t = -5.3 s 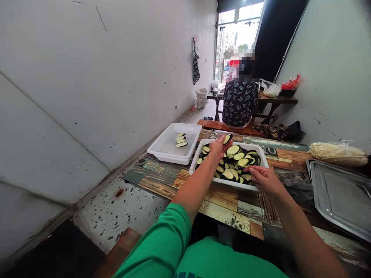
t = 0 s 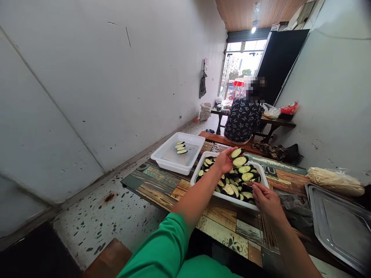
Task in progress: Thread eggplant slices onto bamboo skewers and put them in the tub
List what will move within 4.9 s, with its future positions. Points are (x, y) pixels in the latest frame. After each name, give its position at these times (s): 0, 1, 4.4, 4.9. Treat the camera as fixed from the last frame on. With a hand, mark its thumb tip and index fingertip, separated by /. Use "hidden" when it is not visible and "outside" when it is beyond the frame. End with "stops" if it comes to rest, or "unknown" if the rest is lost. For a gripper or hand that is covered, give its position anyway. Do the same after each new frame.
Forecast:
bamboo skewer with eggplant slices: hidden (239, 169) (188, 150) (188, 150)
left hand: (234, 148)/(237, 150) (235, 148)/(238, 152) (252, 186)/(252, 186) (251, 185)/(249, 183)

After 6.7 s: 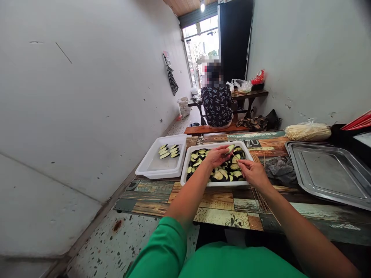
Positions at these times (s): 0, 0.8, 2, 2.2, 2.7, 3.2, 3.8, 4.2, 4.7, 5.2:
bamboo skewer: (242, 165) (241, 165) (241, 164) (241, 163) (240, 163) (241, 163) (242, 164) (237, 161) (237, 161) (236, 155)

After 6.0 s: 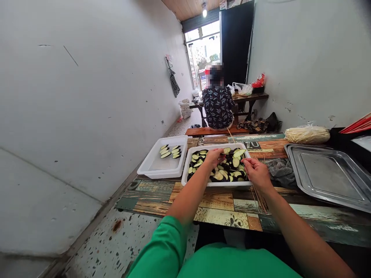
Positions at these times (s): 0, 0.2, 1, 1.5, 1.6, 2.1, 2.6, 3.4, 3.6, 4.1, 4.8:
bamboo skewer: (238, 151) (236, 151) (226, 159) (226, 160) (226, 160) (228, 160) (230, 160) (240, 152) (239, 153) (233, 155) (225, 159)
eggplant slice: (239, 154) (237, 155) (230, 162) (229, 163) (229, 163) (231, 162) (231, 161) (241, 154) (240, 154) (235, 158) (230, 163)
eggplant slice: (226, 151) (221, 148) (208, 144) (208, 143) (208, 143) (213, 143) (216, 144) (237, 148) (236, 148) (230, 153) (224, 159)
eggplant slice: hidden hidden hidden hidden hidden hidden hidden hidden (228, 152) (221, 149) (209, 143)
left hand: (226, 151)/(222, 151) (222, 146)/(215, 146) (206, 143)/(206, 142) (206, 143)/(206, 142) (207, 142)/(206, 141) (211, 142)/(210, 143) (217, 142)/(215, 144) (239, 163)/(235, 161) (234, 152)/(231, 152) (221, 148)/(218, 147) (208, 143)/(206, 143)
right hand: (242, 160)/(240, 162) (241, 161)/(239, 163) (236, 168)/(234, 169) (235, 168)/(234, 170) (235, 168)/(234, 169) (236, 168)/(234, 169) (236, 167)/(235, 170) (242, 160)/(242, 161) (241, 160)/(241, 162) (239, 165)/(237, 165) (236, 168)/(234, 169)

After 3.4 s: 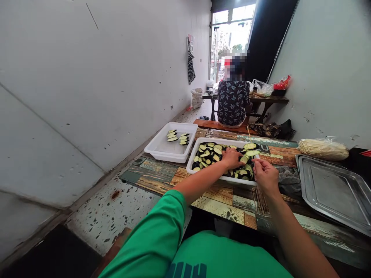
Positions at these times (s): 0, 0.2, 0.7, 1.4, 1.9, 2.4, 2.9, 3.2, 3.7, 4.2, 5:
bamboo skewer: (252, 152) (250, 153) (243, 153) (234, 156) (236, 156) (236, 155) (236, 156) (237, 155) (252, 146) (244, 150) (232, 156)
eggplant slice: (253, 154) (252, 154) (244, 156) (239, 160) (240, 160) (239, 160) (239, 160) (240, 159) (254, 152) (247, 156) (238, 161)
eggplant slice: (250, 147) (249, 147) (240, 150) (233, 155) (235, 155) (235, 154) (235, 154) (236, 153) (252, 146) (244, 150) (232, 156)
eggplant slice: hidden (238, 150) (231, 145) (220, 136) (222, 137) (225, 138) (225, 139) (231, 143) (251, 139) (242, 143) (228, 151)
eggplant slice: hidden hidden hidden hidden hidden hidden hidden hidden (235, 149) (228, 145) (219, 138)
left hand: (247, 162)/(243, 159) (244, 150)/(241, 150) (231, 144)/(228, 142) (219, 136)/(217, 136) (222, 137)/(219, 137) (222, 137)/(223, 137) (223, 138)/(224, 137) (230, 142)/(231, 140) (239, 150)/(236, 148) (236, 148)/(230, 145) (217, 138)/(219, 137)
right hand: (253, 160)/(251, 161) (252, 160)/(250, 162) (248, 164)/(245, 164) (244, 167)/(241, 168) (244, 166)/(242, 167) (244, 166)/(241, 166) (244, 166)/(241, 167) (244, 165)/(241, 167) (255, 160)/(251, 160) unknown

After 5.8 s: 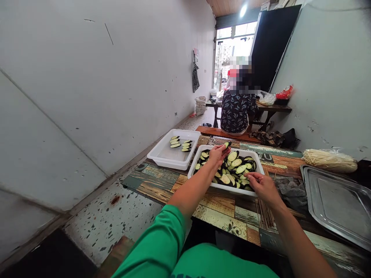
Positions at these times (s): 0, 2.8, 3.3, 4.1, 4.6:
bamboo skewer: (237, 163) (178, 147) stops
eggplant slice: (241, 168) (179, 151) stops
eggplant slice: (237, 163) (178, 148) stops
eggplant slice: (232, 156) (177, 145) stops
eggplant slice: (227, 144) (176, 142) stops
bamboo skewer: hidden hidden (275, 186) (274, 184) (258, 171)
eggplant slice: hidden hidden hidden (248, 167) (243, 158)
left hand: (228, 145)/(223, 146) (246, 179)/(243, 179) unknown
right hand: (246, 175)/(243, 177) (270, 190)/(271, 194) (276, 184)/(275, 189) (269, 177)/(269, 180) (254, 172)/(252, 172)

